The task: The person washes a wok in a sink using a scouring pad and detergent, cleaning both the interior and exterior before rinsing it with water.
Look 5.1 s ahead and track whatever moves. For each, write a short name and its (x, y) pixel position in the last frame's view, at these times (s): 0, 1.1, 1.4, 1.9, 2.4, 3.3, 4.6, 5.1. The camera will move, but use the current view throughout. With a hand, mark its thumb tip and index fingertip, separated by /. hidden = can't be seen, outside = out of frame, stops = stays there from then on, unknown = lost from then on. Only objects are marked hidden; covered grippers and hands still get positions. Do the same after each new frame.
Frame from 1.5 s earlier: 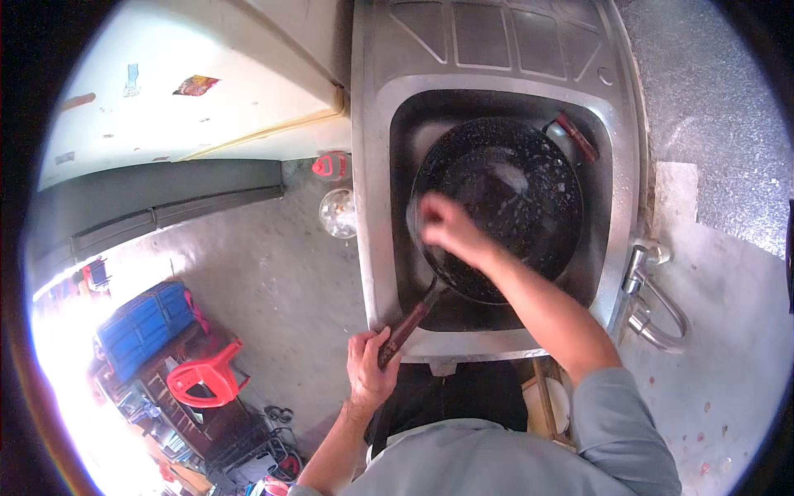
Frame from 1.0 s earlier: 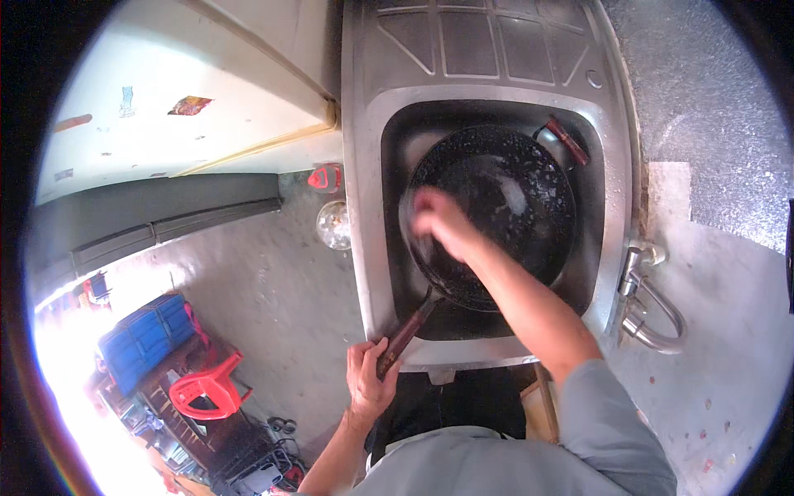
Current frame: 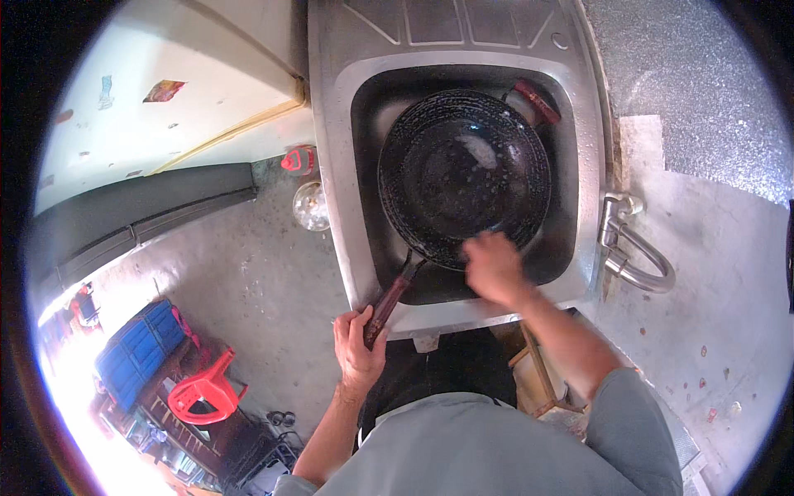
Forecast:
steel wool scouring pad: (471, 252) (494, 203) (392, 186) (403, 196) (426, 132) (414, 215) (421, 205) (464, 188)
right hand: (479, 258)/(475, 244) (490, 212)/(481, 203) (398, 199)/(392, 186) (414, 208)/(405, 193) (414, 146)/(413, 138) (432, 224)/(421, 208) (441, 196)/(429, 186) (474, 199)/(464, 185)

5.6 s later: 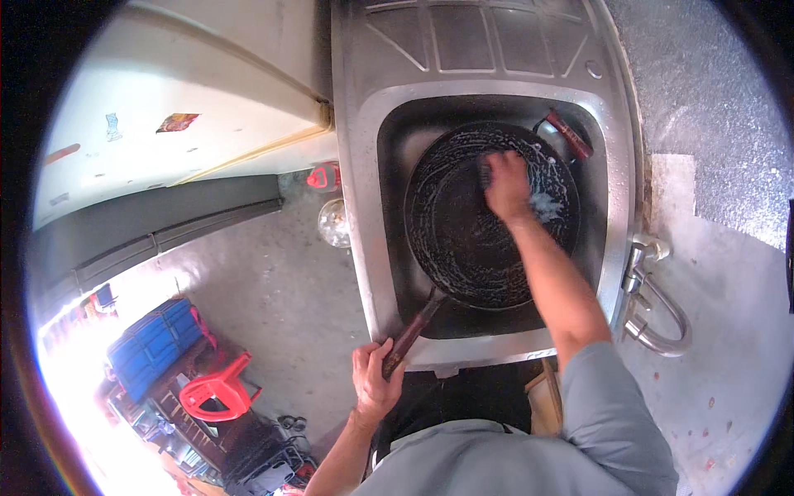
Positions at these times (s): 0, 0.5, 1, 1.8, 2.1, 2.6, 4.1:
steel wool scouring pad: (489, 171) (493, 219) (511, 222) (505, 198) (502, 196) (443, 198) (429, 253)
right hand: (487, 187)/(483, 168) (501, 226)/(494, 213) (514, 237)/(507, 220) (498, 212)/(490, 201) (495, 208)/(488, 194) (469, 200)/(460, 188) (451, 257)/(438, 244)

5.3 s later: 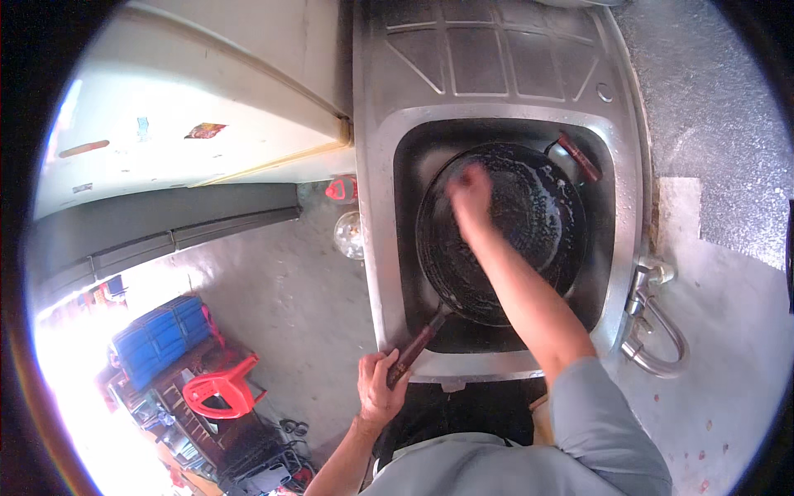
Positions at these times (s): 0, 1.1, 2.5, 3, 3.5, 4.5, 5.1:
black wok with wooden handle: (501, 233) (500, 234) (475, 256) (473, 254) (477, 250) (509, 255) (516, 262)
steel wool scouring pad: (459, 177) (514, 182) (533, 159) (538, 181) (527, 225) (454, 301) (434, 329)
left hand: (408, 370)/(396, 349) (405, 370)/(395, 349) (387, 397)/(374, 378) (384, 394)/(371, 375) (387, 385)/(373, 364) (393, 370)/(412, 357) (342, 365)/(374, 341)
right hand: (457, 191)/(459, 184) (511, 193)/(515, 180) (537, 156)/(542, 149) (544, 188)/(547, 173) (539, 231)/(535, 215) (470, 315)/(456, 297) (453, 344)/(436, 329)

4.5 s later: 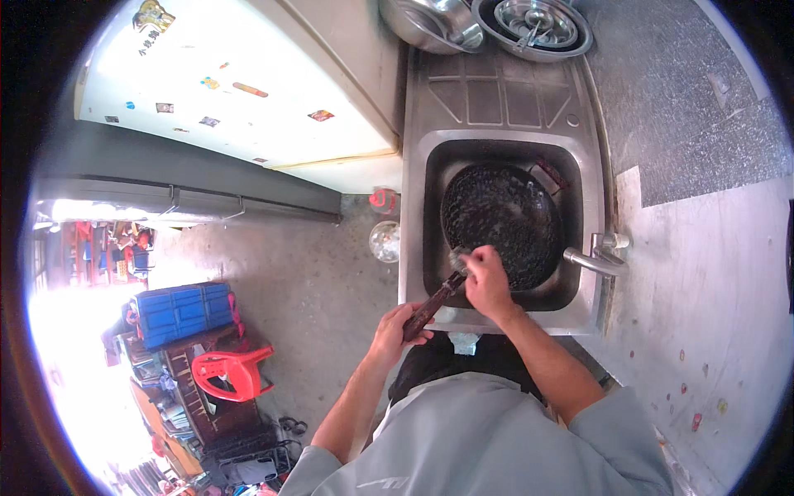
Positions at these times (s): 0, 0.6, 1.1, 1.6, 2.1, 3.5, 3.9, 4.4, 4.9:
black wok with wooden handle: (500, 227) (504, 230) (504, 227) (503, 227) (501, 229) (508, 226) (508, 227) (490, 206) (494, 226)
steel wool scouring pad: (460, 260) (444, 273) (462, 288) (450, 248) (399, 316) (452, 267) (473, 261) (541, 260) (529, 219)
left hand: (410, 303)/(425, 303) (372, 290)/(399, 283) (374, 282)/(394, 273) (373, 278)/(389, 269) (356, 282)/(386, 267) (414, 289)/(425, 288) (448, 305)/(462, 309) (443, 327)/(434, 322) (416, 314)/(410, 300)
right hand: (472, 273)/(462, 257) (456, 287)/(445, 273) (449, 300)/(459, 274) (468, 264)/(458, 245) (422, 331)/(405, 310) (464, 285)/(452, 264) (484, 271)/(477, 254) (530, 271)/(539, 249) (529, 234)/(539, 210)

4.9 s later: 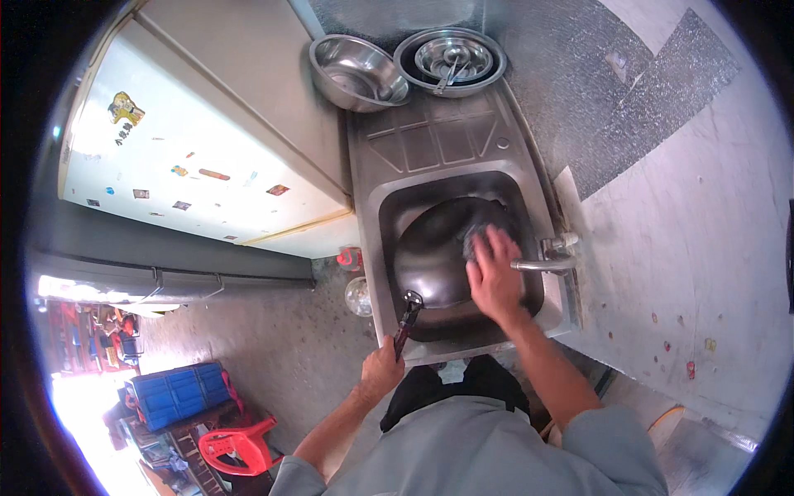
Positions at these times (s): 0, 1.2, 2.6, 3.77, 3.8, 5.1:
black wok with wooden handle: (452, 258) (452, 260) (450, 277) (439, 274) (439, 274) (450, 270)
steel wool scouring pad: (478, 243) (515, 246) (452, 229) (464, 207) (447, 212) (449, 253)
left hand: (399, 355)/(390, 342) (391, 353)/(385, 339) (378, 352)/(376, 346) (368, 356)/(365, 351) (369, 356)/(366, 351) (378, 353)/(375, 347)
right hand: (481, 257)/(485, 233) (501, 259)/(511, 241) (461, 236)/(461, 221) (467, 212)/(464, 203) (465, 213)/(462, 204) (453, 281)/(447, 263)

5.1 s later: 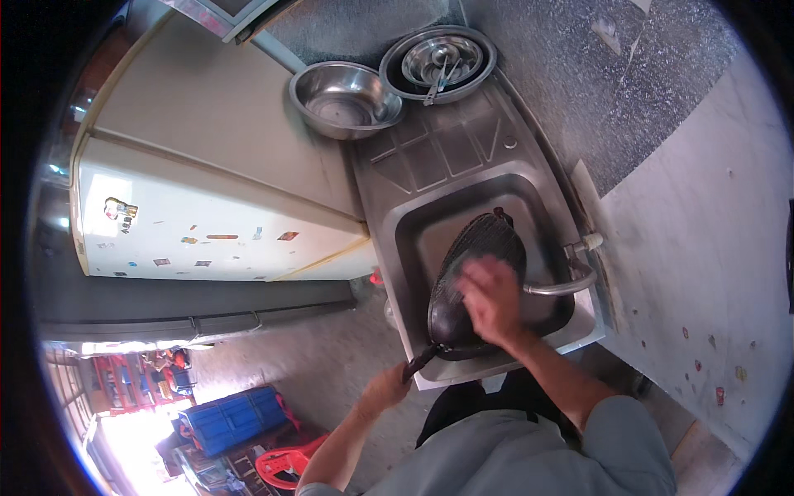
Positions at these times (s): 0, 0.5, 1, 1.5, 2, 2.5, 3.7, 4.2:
black wok with wooden handle: (475, 285) (478, 278) (471, 293) (480, 291) (506, 302) (498, 294) (501, 293) (509, 288)
steel wool scouring pad: (464, 275) (460, 302) (459, 256) (549, 316) (575, 291) (570, 290) (554, 301) (541, 293)
left hand: (411, 376)/(407, 370) (409, 374)/(407, 367) (400, 376)/(398, 369) (400, 368)/(398, 360) (398, 359)/(396, 350) (397, 357)/(398, 346) (397, 358)/(396, 349) (409, 359)/(406, 352)
right hand: (472, 303)/(463, 287) (470, 313)/(464, 294) (467, 269)/(462, 259) (559, 302)/(554, 294) (595, 263)/(577, 271) (578, 265)/(569, 268) (562, 279)/(558, 280) (531, 296)/(546, 283)

